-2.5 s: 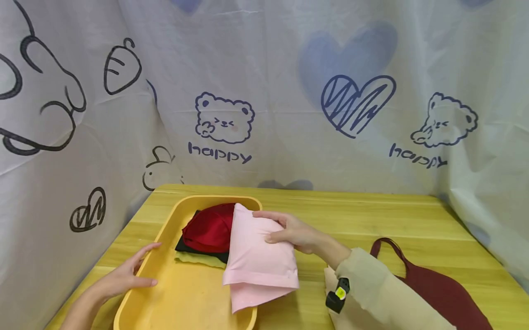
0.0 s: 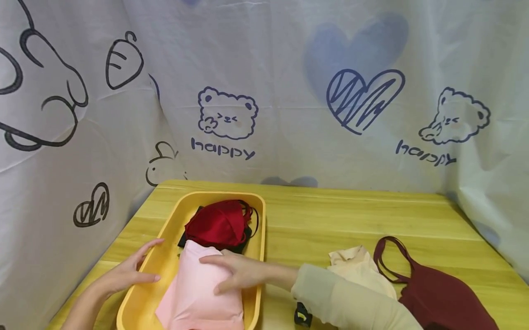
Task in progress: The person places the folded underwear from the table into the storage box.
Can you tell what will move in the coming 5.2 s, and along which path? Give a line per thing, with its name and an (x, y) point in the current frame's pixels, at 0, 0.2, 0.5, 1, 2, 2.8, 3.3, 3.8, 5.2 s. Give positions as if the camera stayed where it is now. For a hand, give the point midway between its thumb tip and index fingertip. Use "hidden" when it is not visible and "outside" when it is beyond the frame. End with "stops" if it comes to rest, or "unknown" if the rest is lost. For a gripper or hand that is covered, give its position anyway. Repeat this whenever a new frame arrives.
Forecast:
right hand: (209, 270) (209, 271) (209, 272) (216, 260) (259, 242) (307, 231) (325, 225) (334, 228) (348, 260)

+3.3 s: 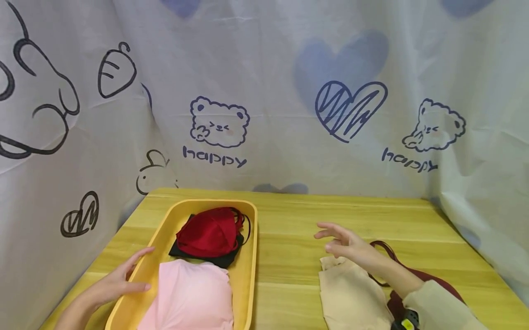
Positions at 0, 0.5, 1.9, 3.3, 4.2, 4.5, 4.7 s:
folded beige bra: (353, 297) (353, 297) (353, 297) (351, 298) (326, 286) (314, 283) (307, 281)
right hand: (316, 230) (324, 232) (339, 264) (331, 261) (314, 248) (303, 247) (297, 245)

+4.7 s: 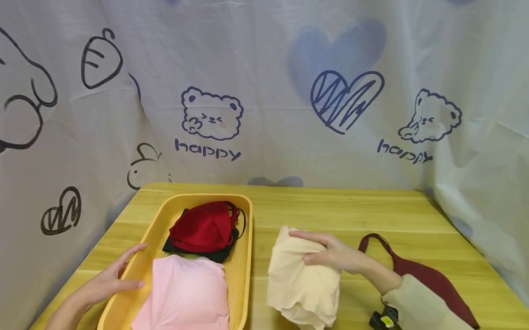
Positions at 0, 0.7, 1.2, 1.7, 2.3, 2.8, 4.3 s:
folded beige bra: (303, 278) (264, 275) (244, 278) (211, 275) (197, 283) (195, 291) (193, 297)
right hand: (292, 240) (256, 236) (237, 238) (212, 232) (200, 246) (197, 259) (193, 272)

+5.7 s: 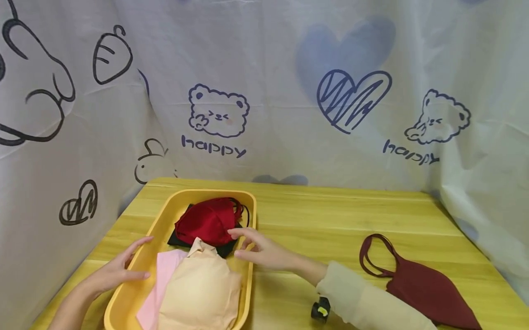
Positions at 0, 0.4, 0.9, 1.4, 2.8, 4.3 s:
right hand: (232, 239) (259, 230) (284, 231) (307, 230) (366, 229) (423, 249)

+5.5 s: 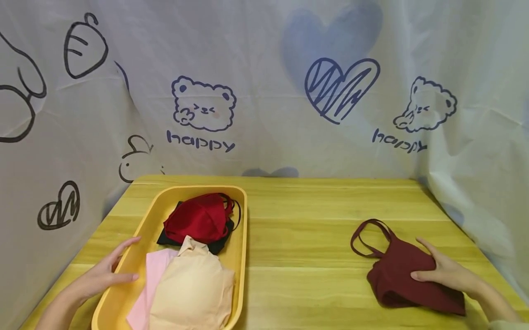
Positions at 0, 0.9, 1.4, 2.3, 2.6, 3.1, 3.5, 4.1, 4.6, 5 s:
folded maroon bra: (409, 276) (380, 252) (366, 244) (327, 250) (317, 253) (296, 264) (274, 268) (220, 279) (196, 273) (183, 277)
right hand: (404, 249) (382, 226) (373, 219) (335, 223) (325, 227) (304, 231) (285, 234) (229, 246) (208, 239) (198, 242)

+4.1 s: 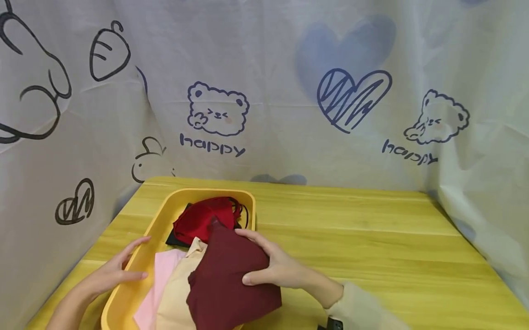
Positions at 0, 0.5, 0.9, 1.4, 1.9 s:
folded maroon bra: (231, 279) (206, 273) (193, 276) (185, 287) (183, 298)
right hand: (239, 247) (217, 241) (207, 243) (198, 254) (194, 266)

